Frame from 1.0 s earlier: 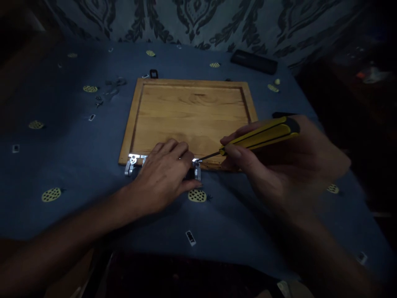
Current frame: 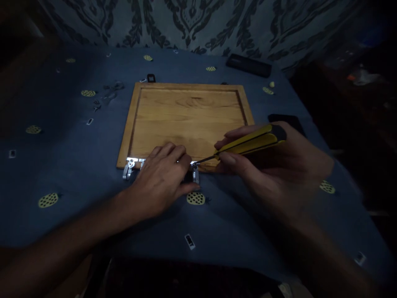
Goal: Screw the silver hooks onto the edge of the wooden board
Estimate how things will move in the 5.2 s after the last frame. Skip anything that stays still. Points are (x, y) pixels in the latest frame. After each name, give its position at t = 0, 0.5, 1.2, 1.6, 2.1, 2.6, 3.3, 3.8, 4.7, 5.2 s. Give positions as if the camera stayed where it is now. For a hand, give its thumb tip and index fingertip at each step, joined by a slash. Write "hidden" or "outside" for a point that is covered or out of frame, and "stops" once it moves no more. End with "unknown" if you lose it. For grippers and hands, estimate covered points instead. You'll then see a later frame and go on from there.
yellow and black screwdriver: (242, 146) (238, 147) (254, 142) (246, 144) (242, 145) (242, 151) (250, 144) (244, 146) (244, 150) (257, 145)
right hand: (210, 154)/(224, 141) (205, 159)/(223, 157) (221, 144)/(235, 146) (213, 150)/(228, 149) (214, 152)/(218, 139) (209, 157)/(220, 154) (219, 147)/(229, 141) (214, 149)/(225, 141) (212, 157)/(229, 153) (211, 154)/(223, 134)

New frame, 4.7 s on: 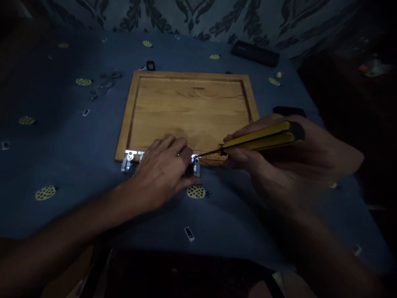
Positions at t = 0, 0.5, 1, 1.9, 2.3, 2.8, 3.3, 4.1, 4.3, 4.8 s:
yellow and black screwdriver: (251, 141) (267, 134) (255, 136) (240, 135) (238, 131) (268, 127) (256, 133) (252, 140) stops
right hand: (215, 148)/(235, 144) (215, 145)/(229, 123) (224, 137)/(236, 138) (211, 146)/(226, 141) (209, 137)/(231, 140) (236, 129)/(251, 135) (226, 136)/(242, 134) (211, 151)/(240, 142) (210, 151)/(242, 144) (226, 142)/(229, 129)

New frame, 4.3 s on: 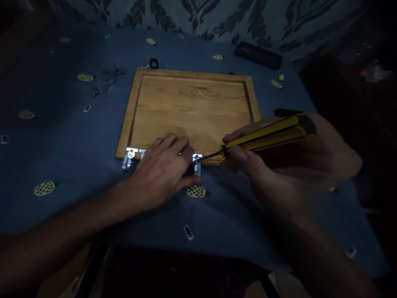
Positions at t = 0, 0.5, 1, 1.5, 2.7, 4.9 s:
yellow and black screwdriver: (257, 139) (254, 138) (249, 138) (236, 134) (281, 133) (299, 136)
right hand: (213, 151)/(246, 144) (230, 142)/(233, 129) (225, 140)/(235, 123) (209, 141)/(217, 134) (233, 151)/(249, 131) (244, 133)/(259, 145)

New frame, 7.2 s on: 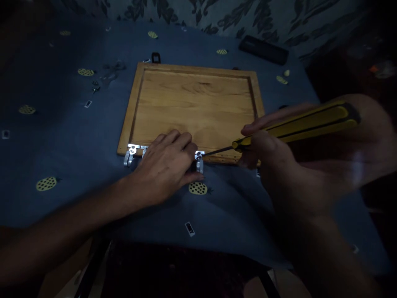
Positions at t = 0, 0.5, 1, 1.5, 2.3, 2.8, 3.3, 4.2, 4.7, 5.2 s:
yellow and black screwdriver: (280, 132) (267, 135) (263, 142) (292, 133) (264, 138) (263, 142) (308, 131) (260, 135) (260, 140) (289, 131)
right hand: (237, 131)/(253, 127) (225, 142)/(257, 126) (221, 147)/(237, 145) (240, 138)/(261, 131) (219, 146)/(242, 136) (221, 145)/(248, 148) (251, 133)/(278, 143) (226, 138)/(246, 135) (224, 144)/(240, 137) (251, 132)/(271, 132)

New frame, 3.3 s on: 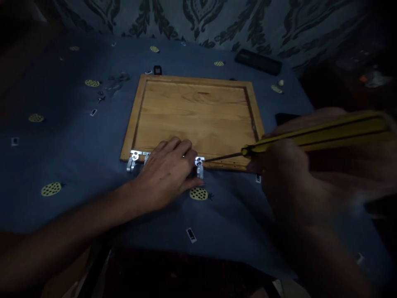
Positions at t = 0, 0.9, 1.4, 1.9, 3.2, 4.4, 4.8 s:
yellow and black screwdriver: (299, 141) (256, 144) (256, 149) (281, 140) (285, 143) (262, 145) (259, 144)
right hand: (248, 141)/(273, 151) (225, 146)/(242, 144) (223, 152)/(237, 146) (248, 141)/(265, 141) (240, 141)/(259, 143) (224, 147)/(242, 151) (225, 156)/(232, 139)

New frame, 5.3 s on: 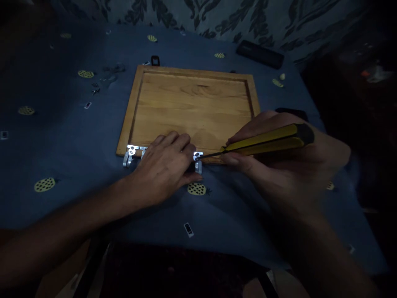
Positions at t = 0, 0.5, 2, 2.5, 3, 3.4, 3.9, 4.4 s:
yellow and black screwdriver: (257, 144) (298, 134) (257, 144) (298, 133) (265, 138) (260, 138) (259, 144) (283, 131)
right hand: (209, 151)/(236, 155) (237, 131)/(258, 147) (221, 147)/(231, 143) (254, 133)/(263, 134) (228, 137)/(242, 140) (223, 147)/(238, 126) (215, 146)/(242, 149) (254, 131)/(264, 134)

